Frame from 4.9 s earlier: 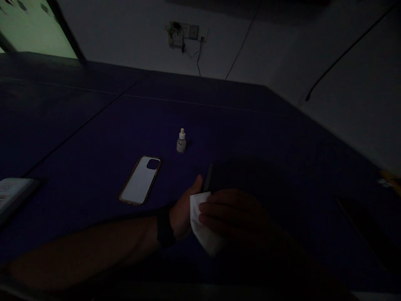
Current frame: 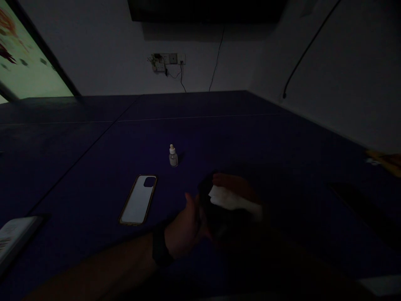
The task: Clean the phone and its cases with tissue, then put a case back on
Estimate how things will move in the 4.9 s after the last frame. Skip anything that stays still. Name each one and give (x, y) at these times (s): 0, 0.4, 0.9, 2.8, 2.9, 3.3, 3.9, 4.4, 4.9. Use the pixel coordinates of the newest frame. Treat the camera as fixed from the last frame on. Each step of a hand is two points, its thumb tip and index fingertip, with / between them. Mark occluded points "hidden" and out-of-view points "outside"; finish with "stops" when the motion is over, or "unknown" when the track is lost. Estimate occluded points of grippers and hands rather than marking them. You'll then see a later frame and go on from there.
blue-gray smartphone: (216, 213) (235, 206) (219, 212) hidden (209, 209) (208, 213) (199, 206) (203, 204) (197, 204)
white tissue: (232, 201) (249, 180) (219, 185) (211, 210) (220, 180) (229, 172) (217, 174) (217, 178) (208, 177)
left hand: (188, 189)/(225, 194) (231, 251)/(214, 202) (230, 245)/(225, 204) unknown
right hand: (207, 238)/(214, 181) (250, 218)/(233, 174) (234, 208)/(211, 181) (230, 227)/(207, 217) (235, 204)/(214, 189) (236, 161)/(234, 177) (224, 174)/(215, 172) (209, 180)/(208, 177) (200, 179)/(199, 179)

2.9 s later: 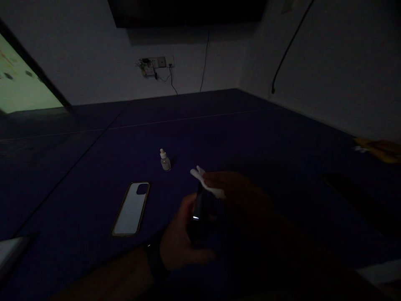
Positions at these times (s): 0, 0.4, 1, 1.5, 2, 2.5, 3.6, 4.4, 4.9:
blue-gray smartphone: (200, 213) (199, 218) (191, 211) (196, 208) (192, 208) (189, 214) stops
white tissue: (207, 183) (219, 174) (208, 176) (210, 179) (201, 180) (197, 181) (195, 189) (196, 197) (190, 202)
left hand: (220, 265)/(209, 198) (180, 204)/(217, 207) (176, 188)/(209, 200) (184, 189)/(205, 197) unknown
right hand: (224, 207)/(202, 194) (226, 162)/(225, 178) (214, 176)/(206, 174) (201, 182)/(201, 179) (193, 182)/(193, 182) (192, 184)/(192, 187) (204, 197)/(190, 189) (203, 211)/(190, 202) (198, 209)/(187, 204)

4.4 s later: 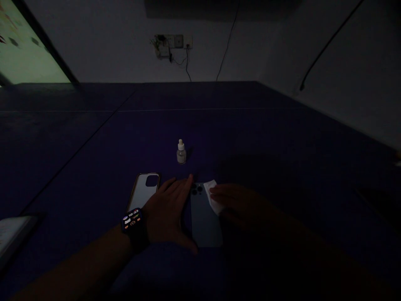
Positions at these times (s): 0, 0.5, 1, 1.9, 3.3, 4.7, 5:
white tissue: (213, 196) (205, 200) (211, 191) (204, 196) (201, 195) (207, 215) (210, 218)
right hand: (219, 212)/(205, 200) (215, 209)/(203, 202) (215, 207)/(202, 196) (216, 211)/(203, 195) (206, 209)/(192, 195) (215, 223)/(206, 212) (223, 212)/(209, 204)

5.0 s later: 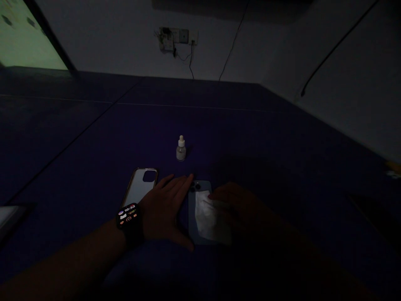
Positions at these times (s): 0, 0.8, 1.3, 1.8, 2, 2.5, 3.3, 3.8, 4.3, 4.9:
white tissue: (207, 217) (215, 229) (216, 232) (205, 230) (205, 229) (204, 211) (201, 219) (212, 210) (203, 227) (204, 224)
right hand: (220, 211)/(207, 203) (211, 218)/(211, 208) (231, 223)/(220, 216) (217, 251)/(207, 248) (218, 265)/(204, 248) (216, 273)/(197, 216) (217, 285)/(196, 216) (217, 267)/(200, 212) (222, 280)/(197, 227) (213, 259)/(198, 220)

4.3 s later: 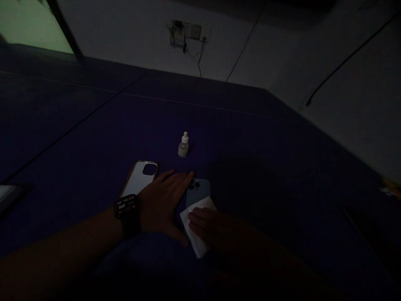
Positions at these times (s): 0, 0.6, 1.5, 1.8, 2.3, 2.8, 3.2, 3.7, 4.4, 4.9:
white tissue: (198, 224) (199, 221) (232, 176) (205, 183) (211, 181) (204, 185) (222, 182) (201, 194) (194, 221) (210, 218)
right hand: (213, 276)/(193, 223) (205, 255)/(194, 217) (245, 167)/(236, 171) (213, 195)/(199, 185) (216, 197)/(199, 188) (216, 194)/(202, 188) (240, 168)/(228, 168) (207, 213)/(193, 195) (215, 237)/(194, 228) (221, 239)/(199, 228)

